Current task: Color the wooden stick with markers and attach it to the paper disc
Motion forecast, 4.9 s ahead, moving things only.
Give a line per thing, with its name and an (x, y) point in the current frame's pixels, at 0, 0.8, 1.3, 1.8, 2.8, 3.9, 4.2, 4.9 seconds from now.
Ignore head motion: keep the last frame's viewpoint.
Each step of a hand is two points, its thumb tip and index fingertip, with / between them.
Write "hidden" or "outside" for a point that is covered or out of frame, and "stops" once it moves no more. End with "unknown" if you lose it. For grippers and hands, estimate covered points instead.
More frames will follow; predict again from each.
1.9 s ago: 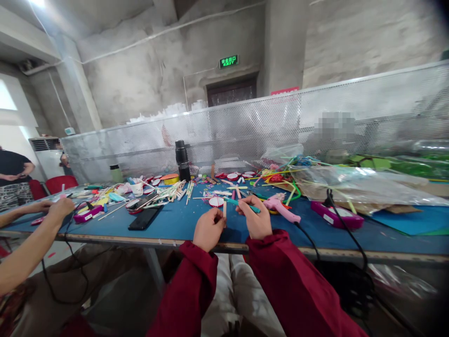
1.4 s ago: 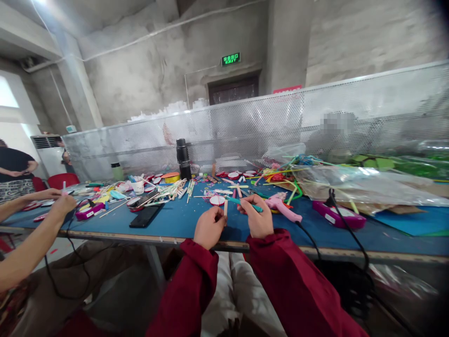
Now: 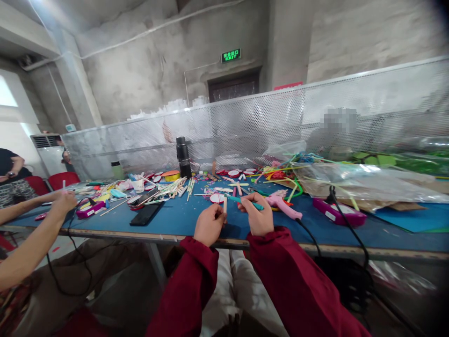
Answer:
teal marker: (245, 202) (245, 203) (245, 202) (246, 203) (244, 203) (236, 192) (232, 203) (231, 207)
right hand: (242, 198)/(242, 202) (241, 198)/(241, 202) (241, 198)/(242, 202) (242, 197)/(242, 201) (241, 198)/(242, 202) (238, 192)/(234, 191) (232, 198)/(227, 192) (244, 188)/(245, 190)

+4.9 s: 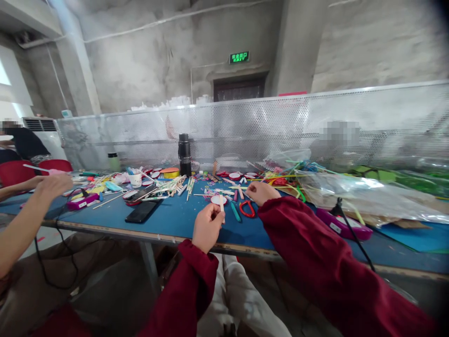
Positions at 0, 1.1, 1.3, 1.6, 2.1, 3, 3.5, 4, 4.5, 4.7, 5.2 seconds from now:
purple-pink marker: (241, 188) (244, 178) (250, 193) (262, 208) (252, 211) (252, 218) (250, 223) stops
left hand: (224, 213)/(223, 217) (223, 212)/(222, 217) (225, 212)/(222, 217) (230, 214)/(226, 218) (230, 216)/(227, 218) (231, 214)/(228, 225) stops
right hand: (247, 192)/(248, 194) (247, 174)/(251, 176) (258, 193)/(254, 189) (248, 202)/(250, 205) (243, 204)/(238, 202) (244, 211)/(240, 210) (243, 214)/(243, 219) stops

